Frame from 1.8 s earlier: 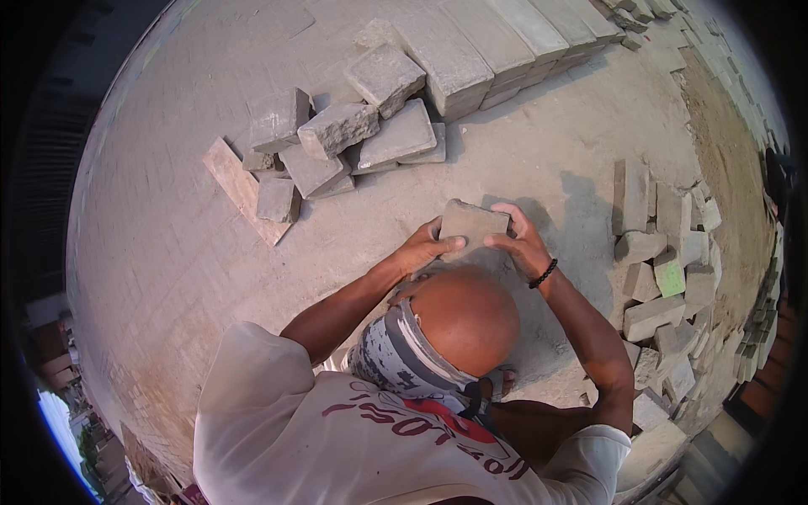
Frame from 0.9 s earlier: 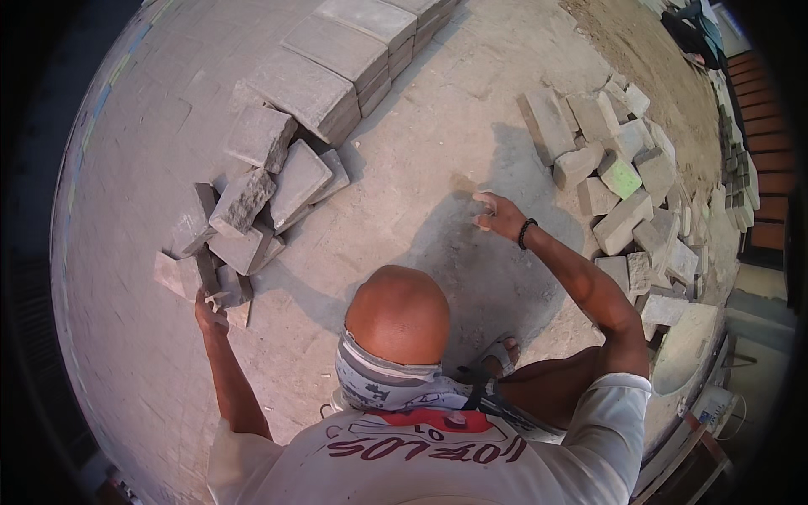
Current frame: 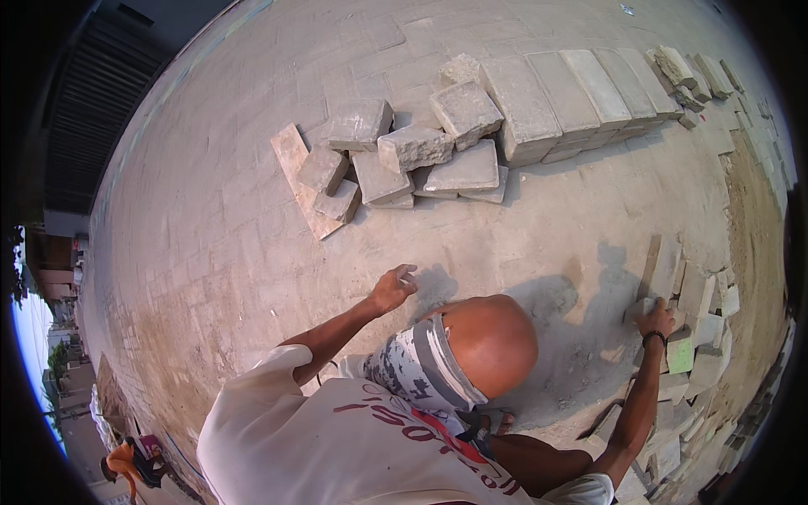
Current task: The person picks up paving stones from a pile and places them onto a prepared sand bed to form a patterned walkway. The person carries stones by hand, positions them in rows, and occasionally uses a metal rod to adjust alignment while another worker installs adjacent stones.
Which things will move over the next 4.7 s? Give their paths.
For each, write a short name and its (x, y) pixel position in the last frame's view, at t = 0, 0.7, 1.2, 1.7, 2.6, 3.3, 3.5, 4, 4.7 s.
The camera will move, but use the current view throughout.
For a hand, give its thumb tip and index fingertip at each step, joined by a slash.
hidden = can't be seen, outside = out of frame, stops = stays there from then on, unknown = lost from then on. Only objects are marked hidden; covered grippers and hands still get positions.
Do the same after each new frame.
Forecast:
small broken gray paver piece: (649, 313) (442, 262) (274, 158) (313, 153) (312, 168) stops
rectangular gray paving stone: (662, 268) (662, 268) (662, 268) (662, 268) (664, 269) (658, 267) (637, 294) (591, 359) (571, 426)
left hand: (417, 289)/(414, 269) (440, 268)/(430, 249) (289, 176)/(260, 164) (337, 185)/(319, 158) (394, 290)/(394, 279) (411, 286)/(412, 273) (455, 267)/(460, 247) (452, 295)/(459, 276) (582, 257)/(601, 242)
right hand: (641, 318)/(661, 298) (513, 281)/(522, 250) (561, 280)/(567, 265) (560, 291)/(563, 280) (650, 284)/(676, 272) (635, 294)/(661, 267) (615, 312)/(639, 289) (561, 386)/(582, 357) (542, 431)/(566, 422)

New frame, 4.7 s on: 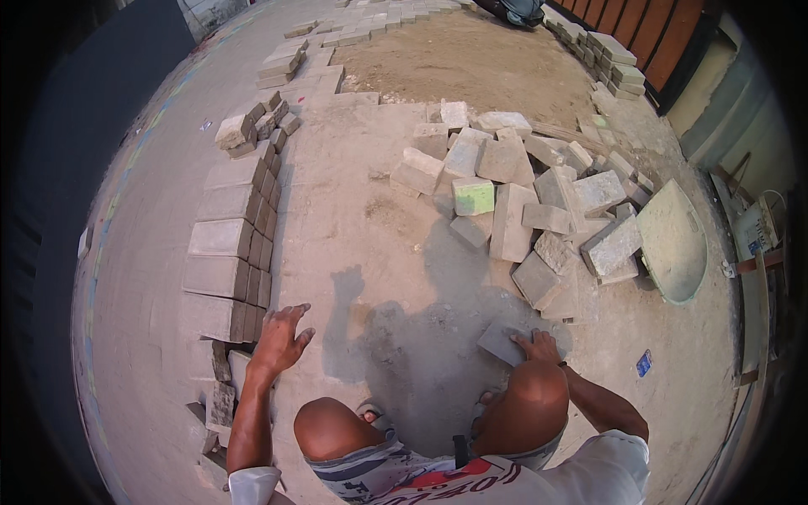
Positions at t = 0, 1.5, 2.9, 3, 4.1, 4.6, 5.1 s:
rectangular gray paving stone: (506, 345) (551, 353) (551, 353) (551, 353) (551, 353) (551, 353) hidden
rectangular gray paving stone: (513, 222) (504, 219) (448, 289) (449, 289) outside (149, 484) (119, 191)
rectangular gray paving stone: hidden (549, 288) (553, 275) (554, 276) hidden (572, 404) (505, 82)
left hand: (310, 332)/(306, 307) (493, 248)/(478, 240) (442, 314)/(431, 285) (441, 314)/(431, 287) outside outside/(176, 483) (134, 267)/(124, 286)
right hand: (515, 364)/(514, 338) (545, 310)/(567, 291) (544, 305)/(569, 296) (544, 306)/(568, 297) outside (578, 468)/(617, 421) (505, 73)/(537, 103)

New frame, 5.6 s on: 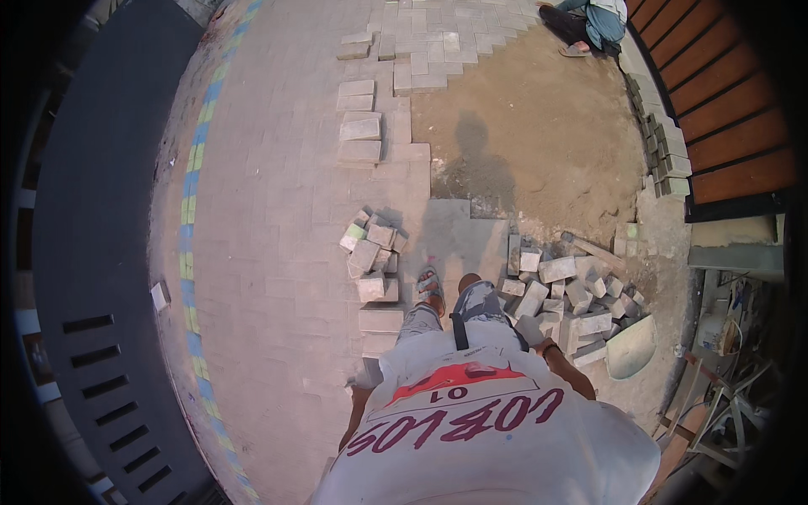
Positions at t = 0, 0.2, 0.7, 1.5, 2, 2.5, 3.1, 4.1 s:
rectangular gray paving stone: (366, 374) (356, 341) (345, 232) (319, 92) (351, 20) outside outside outside
rectangular gray paving stone: (530, 332) (530, 296) (521, 195) (500, 71) (486, 24) outside outside outside
left hand: (381, 385)/(355, 381) (360, 350)/(334, 347) (348, 247)/(324, 248) (317, 106)/(298, 109) (350, 29)/(334, 34) outside/(365, 1) outside outside
right hand: (528, 353)/(546, 335) (518, 332)/(538, 317) (516, 220)/(538, 218) (460, 117)/(470, 121) (480, 42)/(492, 51) (487, 0)/(507, 12) outside outside

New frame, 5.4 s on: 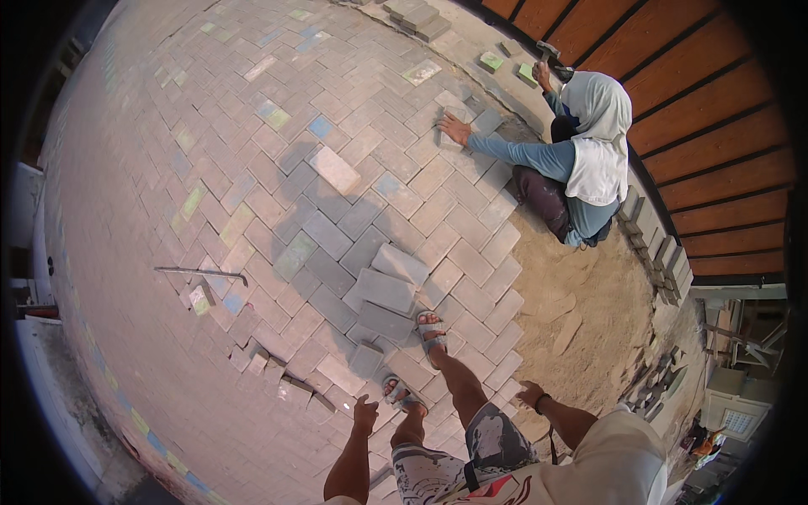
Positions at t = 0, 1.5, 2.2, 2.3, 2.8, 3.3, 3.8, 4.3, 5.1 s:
left hand: (378, 404)/(369, 394) (450, 440)/(444, 426) (537, 394)/(534, 383) (550, 403)/(549, 392) (553, 459)/(553, 450) (565, 478)/(562, 474) (611, 497)/(611, 492) (605, 477)/(603, 474) (645, 475)/(644, 471)
right hand: (517, 398)/(521, 384) outside outside outside outside outside outside outside outside

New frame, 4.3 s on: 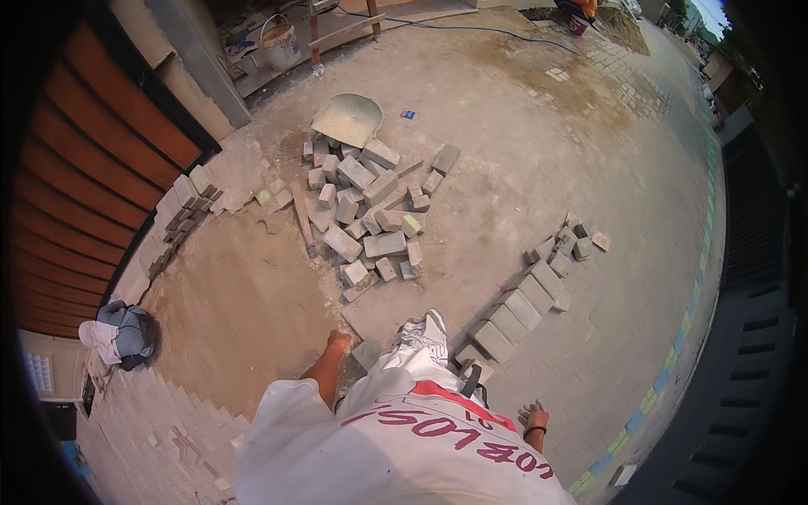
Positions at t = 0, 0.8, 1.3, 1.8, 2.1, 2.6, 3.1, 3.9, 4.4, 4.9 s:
rectangular gray paving stone: (446, 159) (446, 159) (446, 159) (446, 159) (446, 159) (446, 159) (446, 159) (448, 164) (428, 110) (491, 71)
left hand: (351, 337)/(349, 338) (449, 195)/(444, 196) (490, 257)/(484, 256) (469, 204)/(467, 208) (434, 179)/(432, 183) (483, 171)/(482, 181) (469, 143)/(470, 151) (464, 152)/(466, 159) (428, 154)/(430, 173) (431, 157)/(428, 175)
right hand: (532, 405)/(537, 401) (594, 277)/(593, 278) (597, 179)/(595, 180) (547, 128)/(545, 130) (526, 102)/(525, 104) (468, 83)/(464, 84) (461, 141)/(446, 144) (456, 154)/(441, 158) (440, 102)/(425, 104) (497, 70)/(494, 69)

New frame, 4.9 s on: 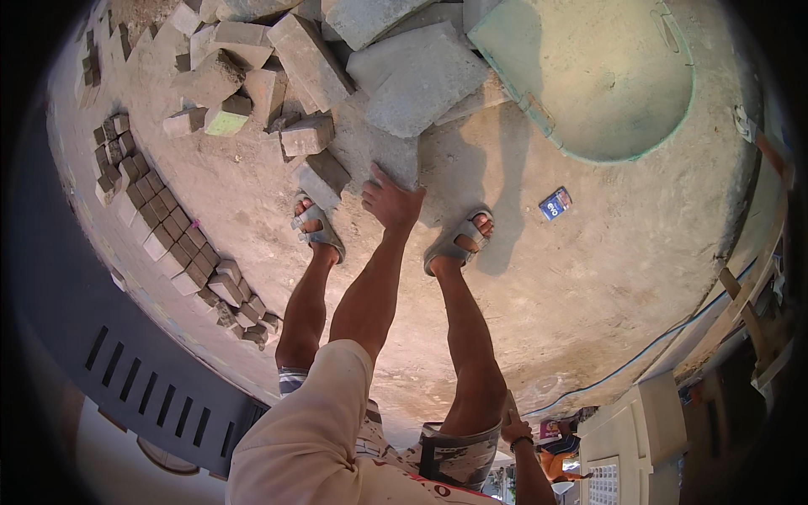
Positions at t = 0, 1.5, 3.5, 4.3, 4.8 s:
rectangular gray paving stone: (394, 159) (211, 409) (33, 217) hidden hidden
left hand: (420, 191)/(369, 166) (225, 387)/(238, 379) (50, 222)/(61, 220) unknown
right hand: (497, 423)/(515, 410) (459, 327)/(472, 301) unknown

